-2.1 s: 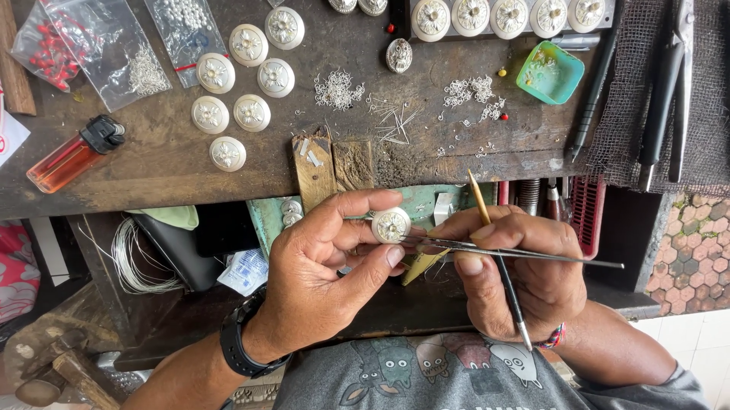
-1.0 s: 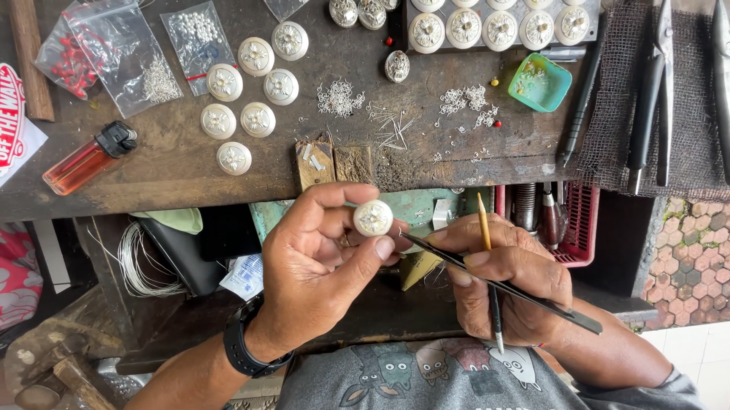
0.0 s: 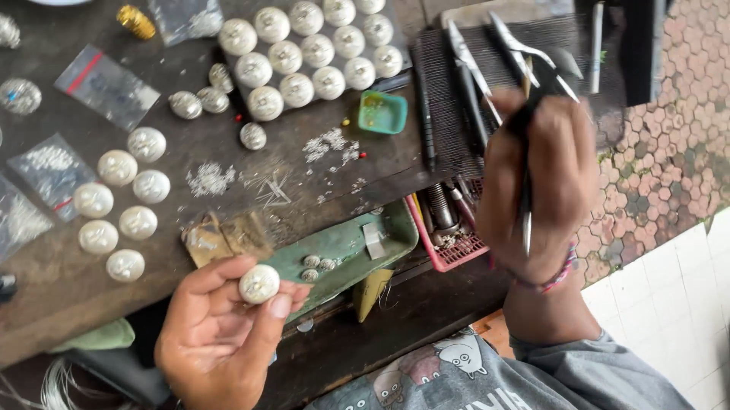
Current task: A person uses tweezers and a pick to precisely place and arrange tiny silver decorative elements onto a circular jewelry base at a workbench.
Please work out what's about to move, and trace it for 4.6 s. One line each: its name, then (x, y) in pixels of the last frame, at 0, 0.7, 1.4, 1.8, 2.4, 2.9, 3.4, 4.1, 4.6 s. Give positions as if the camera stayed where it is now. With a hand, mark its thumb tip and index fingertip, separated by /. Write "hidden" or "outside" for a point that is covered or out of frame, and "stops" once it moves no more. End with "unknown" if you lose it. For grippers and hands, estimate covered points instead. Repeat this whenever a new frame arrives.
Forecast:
round silver filigree ornament: (259, 284) (254, 282) (192, 289) (189, 295) (194, 294) (199, 290) (230, 291) (266, 295) (247, 297)
long metal tweezers: (536, 100) (515, 67) hidden hidden hidden (495, 89) (495, 89) (512, 76) (397, 247)
thin brush-like pick with wooden tip: (527, 165) (502, 131) (391, 264) (369, 269) (368, 273) (376, 278) (482, 183) (536, 118) (410, 264)
black-handled metal snips: (476, 91) (474, 88) (373, 246) (354, 254) (353, 257) (356, 259) (444, 127) (471, 109) (471, 109)
left hand: (283, 292)/(252, 266) (278, 289)/(244, 261) (226, 298)/(178, 273) (221, 306)/(173, 280) (227, 307)/(176, 281) (227, 304)/(185, 273) (257, 298)/(221, 273) (286, 313)/(263, 278) (269, 314)/(240, 277)
right hand: (507, 137)/(515, 114) (482, 112)/(501, 115) (347, 282)/(373, 246) (328, 291)/(349, 257) (325, 294)/(345, 262) (331, 291)/(351, 262) (437, 157)/(459, 159) (520, 92)/(521, 78) (382, 261)/(386, 240)

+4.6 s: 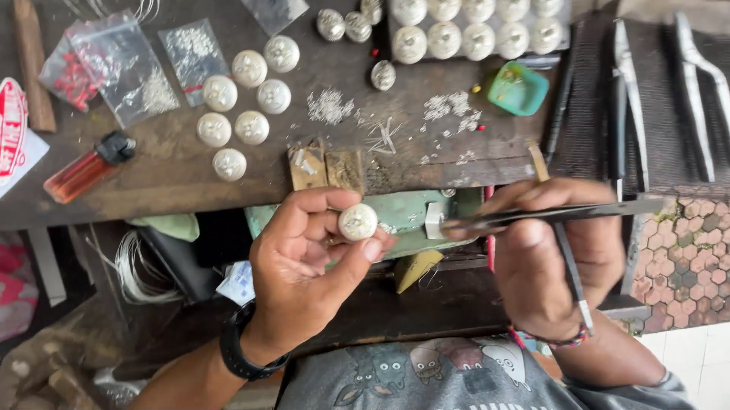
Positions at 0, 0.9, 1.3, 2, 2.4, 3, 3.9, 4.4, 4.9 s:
round silver filigree ornament: (358, 222) (360, 228) (375, 230) stops
long metal tweezers: (550, 215) (471, 225) (472, 213) (467, 211) (468, 216) (474, 226) (478, 231) stops
thin brush-like pick with wooden tip: (561, 237) (487, 249) (493, 237) (488, 236) (489, 241) (487, 249) stops
left hand: (375, 245)/(355, 201) (379, 251)/(356, 209) (388, 255)/(376, 206) stops
right hand: (528, 225)/(537, 206) (441, 238)/(458, 222) (449, 230)/(459, 211) (440, 228)/(451, 213) (443, 232)/(456, 217) (441, 239)/(457, 223) (441, 238)/(459, 231) stops

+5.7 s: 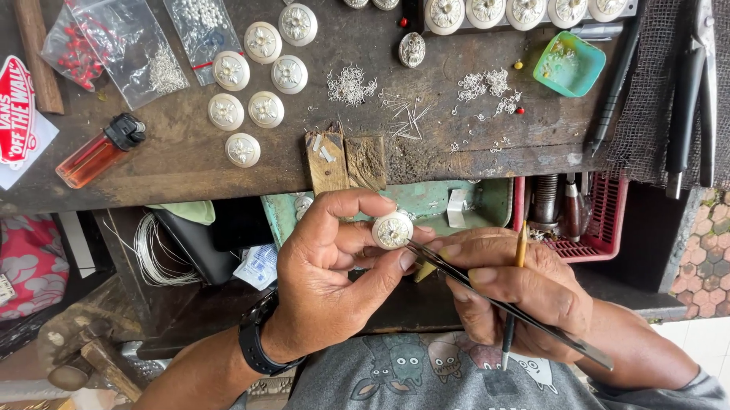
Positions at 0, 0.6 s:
right hand: (484, 285)/(446, 256) (469, 294)/(469, 268)

